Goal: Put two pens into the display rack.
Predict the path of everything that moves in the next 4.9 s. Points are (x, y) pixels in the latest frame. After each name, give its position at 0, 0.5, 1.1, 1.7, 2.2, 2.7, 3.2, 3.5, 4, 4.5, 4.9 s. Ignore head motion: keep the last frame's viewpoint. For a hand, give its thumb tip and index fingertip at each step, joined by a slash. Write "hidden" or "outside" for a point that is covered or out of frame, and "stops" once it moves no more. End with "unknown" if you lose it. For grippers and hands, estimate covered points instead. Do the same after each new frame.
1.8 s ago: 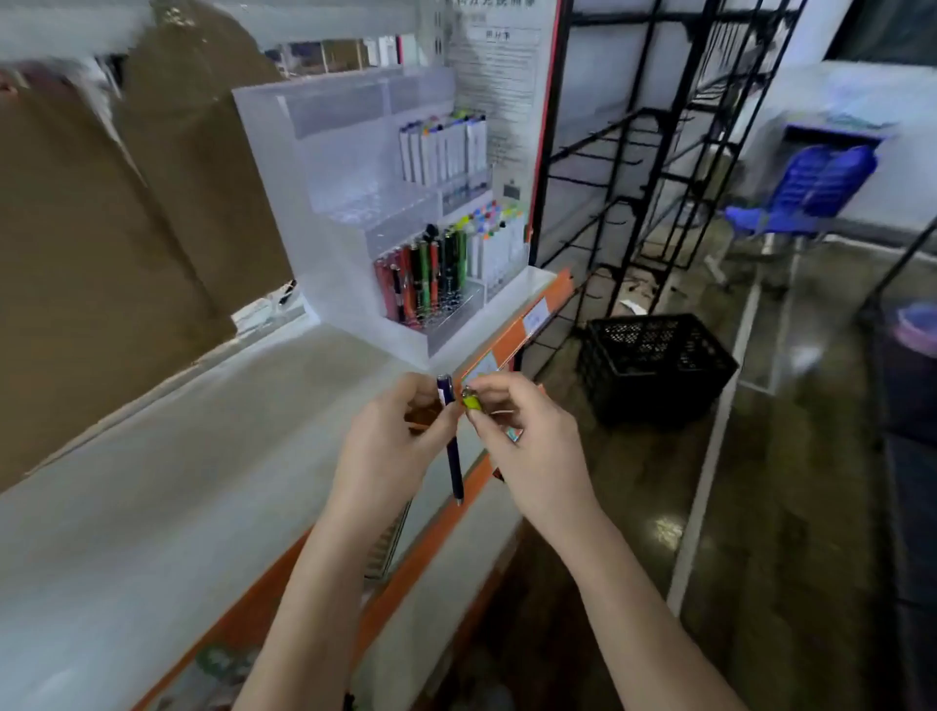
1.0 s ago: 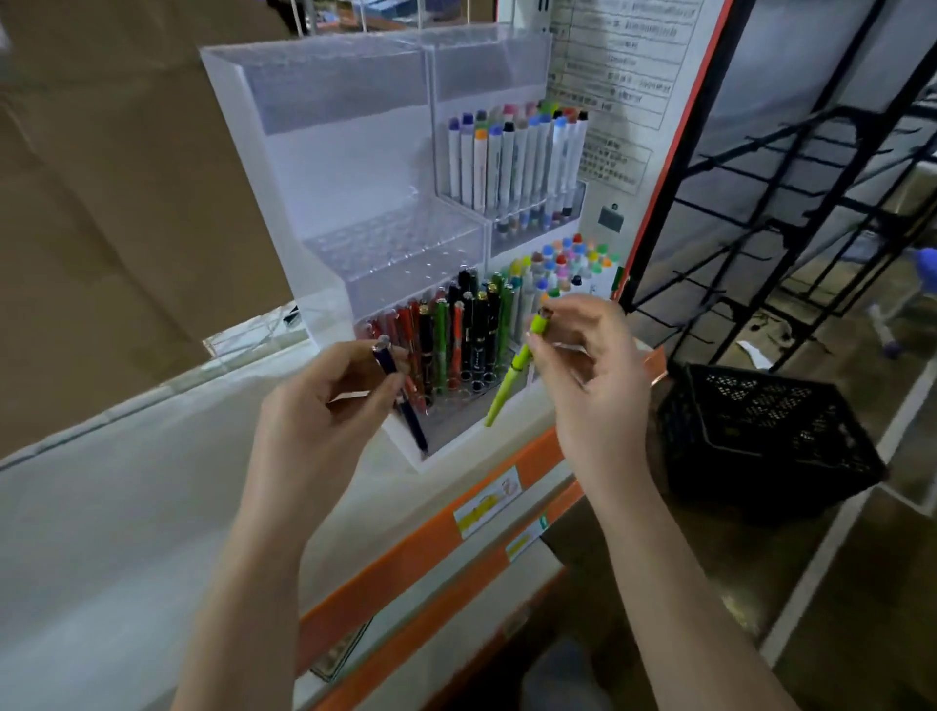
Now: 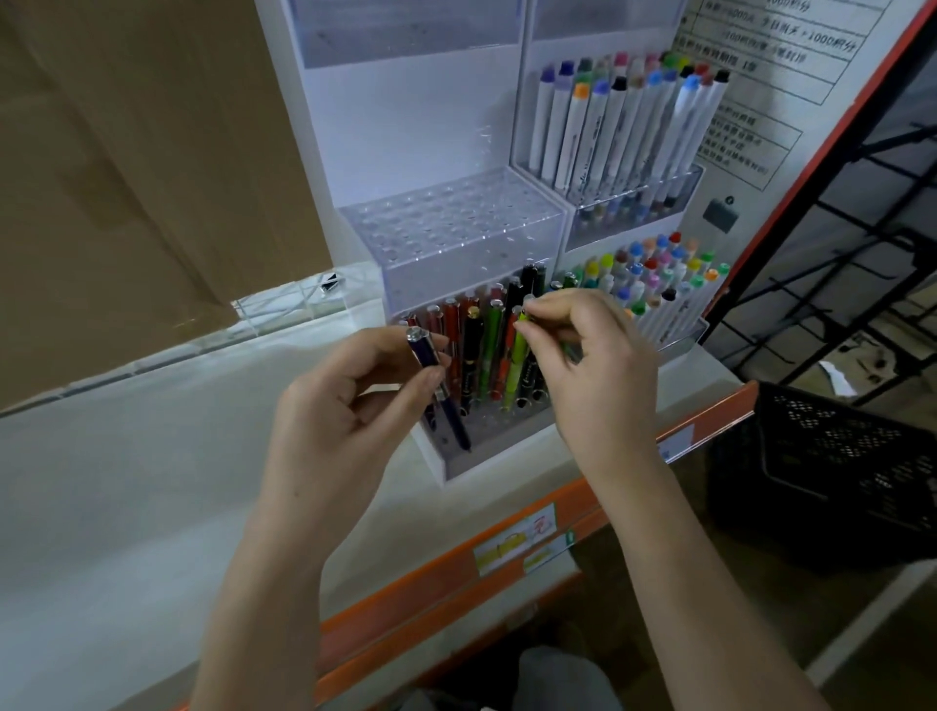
lime green pen: (517, 361) (513, 367) (514, 368) (508, 370) (512, 366) (512, 365) (494, 405) stops
dark navy pen: (441, 390) (441, 398) (448, 411) (454, 413) (450, 412) (454, 417) (452, 405) (480, 382) (528, 347) (503, 365) (494, 376)
left hand: (437, 374)/(445, 348) (447, 375)/(447, 356) (453, 385)/(457, 364) (456, 386)/(465, 363) (446, 390)/(462, 361) (457, 390)/(463, 373) (454, 385)/(463, 370) (480, 374)/(494, 348) (464, 432)/(469, 428) (466, 441)/(464, 438) (463, 441)/(463, 439)
right hand: (520, 317)/(531, 307) (525, 328)/(532, 313) (525, 315)/(530, 305) (509, 329)/(525, 309) (524, 325)/(539, 304) (513, 324)/(532, 294) (516, 331)/(519, 300) (468, 394)/(466, 355) (535, 322)/(533, 323) (502, 349)/(516, 293) (497, 350)/(501, 310)

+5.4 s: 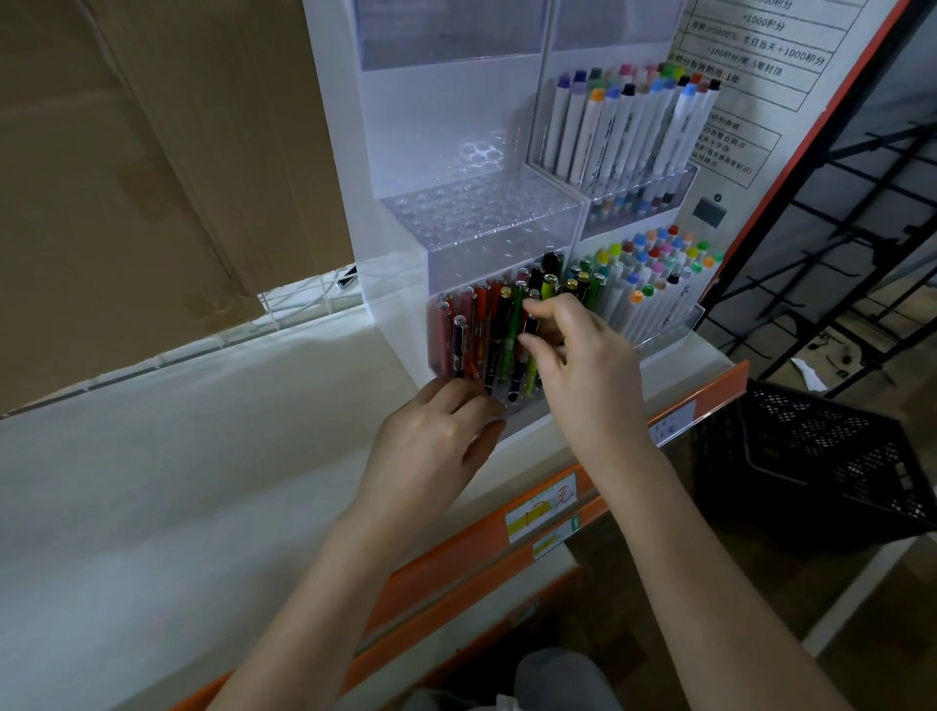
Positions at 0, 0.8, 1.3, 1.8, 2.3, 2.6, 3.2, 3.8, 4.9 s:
green pen: hidden hidden outside outside outside outside outside (224, 438) (451, 380)
light blue pen: hidden hidden outside outside outside outside outside (303, 430) (541, 325)
left hand: (497, 411)/(493, 413) (480, 421)/(478, 422) (254, 586)/(246, 571) outside outside outside outside (248, 396)/(250, 379) (478, 361)/(466, 344)
right hand: (522, 335)/(529, 308) (554, 332)/(553, 292) (305, 553)/(291, 520) outside outside outside outside (282, 392)/(275, 373) (526, 283)/(557, 279)

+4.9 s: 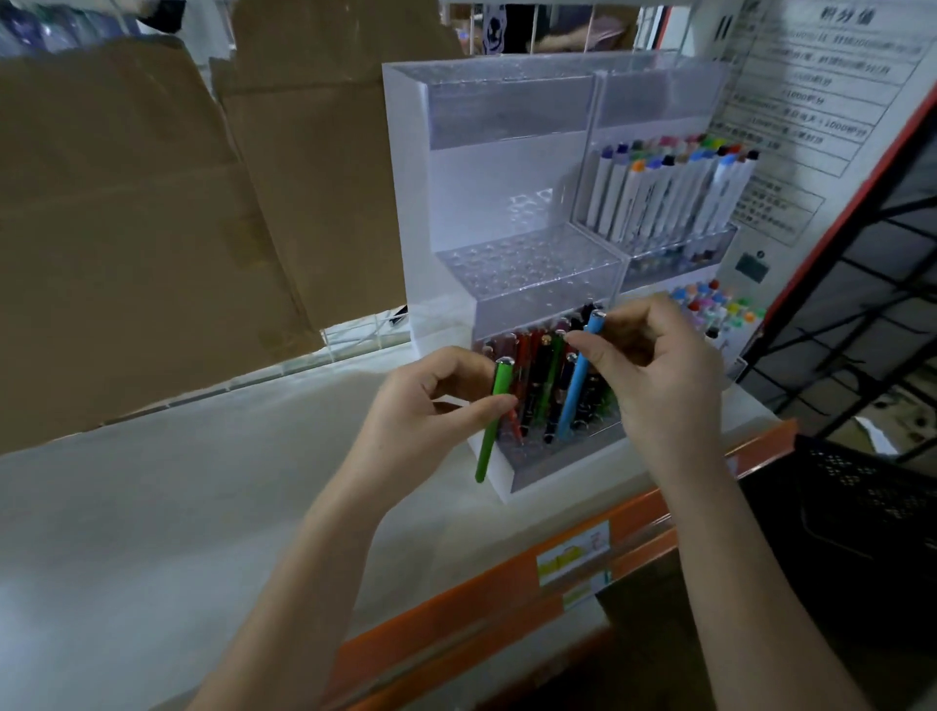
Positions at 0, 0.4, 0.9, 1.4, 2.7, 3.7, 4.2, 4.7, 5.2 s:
green pen: (493, 419) (488, 435) (490, 436) (480, 434) (520, 369) (534, 409) (530, 410) stops
light blue pen: (580, 374) (573, 380) (549, 401) (544, 400) (544, 428) stops
left hand: (519, 404)/(509, 387) (509, 419)/(501, 405) (508, 418)/(502, 403) (497, 415)/(492, 400) (508, 400)/(506, 384) (464, 432)/(465, 426) stops
right hand: (567, 334)/(596, 332) (571, 350)/(594, 351) (531, 377)/(563, 361) (546, 376)/(567, 365) (504, 365)/(516, 355) (541, 378)/(540, 355) (536, 379)/(536, 365) (534, 376)/(535, 356) (537, 366)/(539, 345)

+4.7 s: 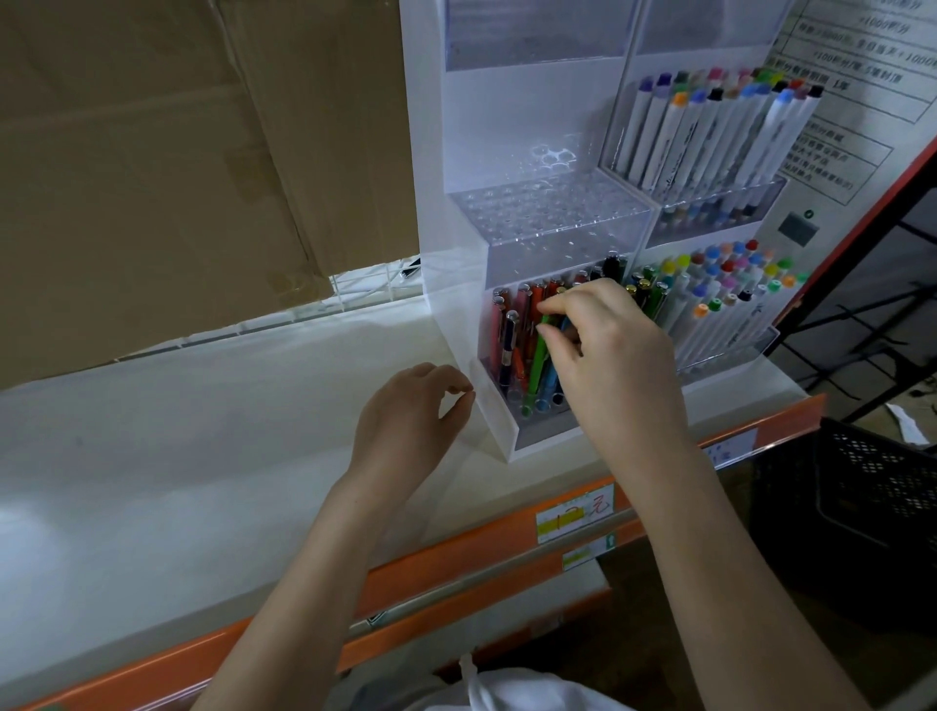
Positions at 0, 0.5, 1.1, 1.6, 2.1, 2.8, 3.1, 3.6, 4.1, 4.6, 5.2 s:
light blue pen: hidden hidden hidden outside outside outside outside outside outside (179, 427) (526, 342)
white marker with blue-violet ends: hidden hidden hidden outside outside outside outside outside outside (189, 428) (427, 395)
left hand: (465, 385)/(467, 381) (467, 385)/(469, 382) (349, 396)/(343, 383) outside outside outside outside outside outside (183, 434)/(168, 413) (424, 400)/(432, 382)
right hand: (545, 330)/(547, 309) (548, 319)/(552, 297) (362, 386)/(361, 381) outside outside outside outside outside outside (200, 397)/(191, 364) (534, 316)/(559, 265)

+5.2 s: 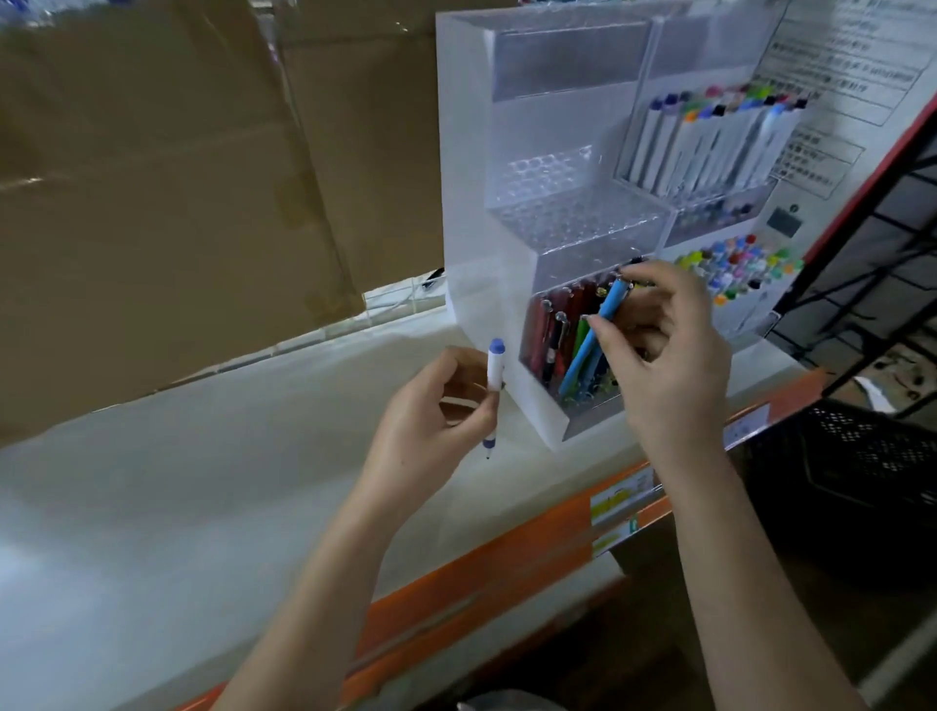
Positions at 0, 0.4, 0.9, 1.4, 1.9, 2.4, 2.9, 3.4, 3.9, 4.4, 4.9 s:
light blue pen: (593, 337) (583, 345) (563, 357) (566, 361) (604, 343) stops
white marker with blue-violet ends: (493, 394) (507, 389) (506, 388) (505, 396) (498, 401) (619, 371) (821, 124) (769, 120) (780, 124) (776, 123) (756, 160)
left hand: (492, 398)/(505, 380) (508, 388)/(522, 366) (507, 386)/(522, 364) (507, 395)/(520, 376) (499, 400)/(514, 384) (620, 373)/(641, 354) (824, 120)/(832, 88) (770, 117)/(762, 100) (786, 106)/(795, 51) (776, 99)/(784, 58) (763, 128)/(756, 107)
right hand: (591, 314)/(619, 267) (585, 323)/(608, 290) (567, 335)/(576, 324) (571, 336)/(579, 319) (577, 333)/(583, 313) (670, 324)/(672, 313) (776, 217)/(760, 211) (776, 220)/(766, 211) (779, 226)/(758, 221) (766, 242)/(755, 239) (766, 241)/(754, 243)

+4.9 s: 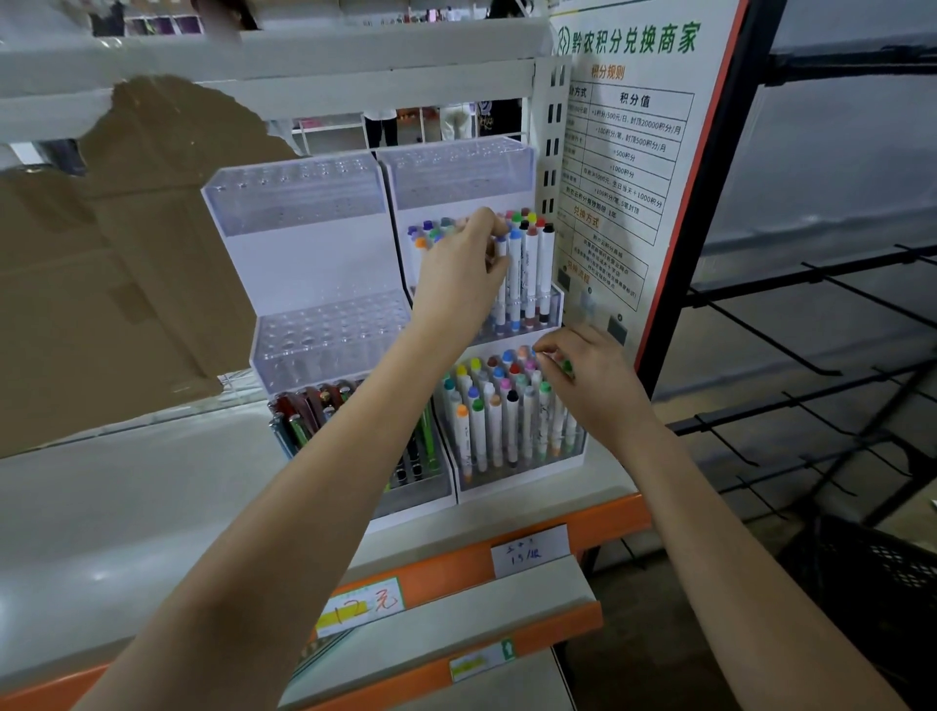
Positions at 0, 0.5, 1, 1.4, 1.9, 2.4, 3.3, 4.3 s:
white marker with purple ends: hidden hidden outside outside outside outside outside (240, 522)
all-white marker: hidden hidden outside outside outside outside outside (317, 563)
left hand: (502, 251)/(498, 232) (389, 292)/(394, 274) outside outside outside outside outside (249, 517)/(230, 504)
right hand: (542, 353)/(541, 353) (455, 322)/(453, 311) outside/(4, 460) outside outside outside outside (318, 530)/(309, 498)

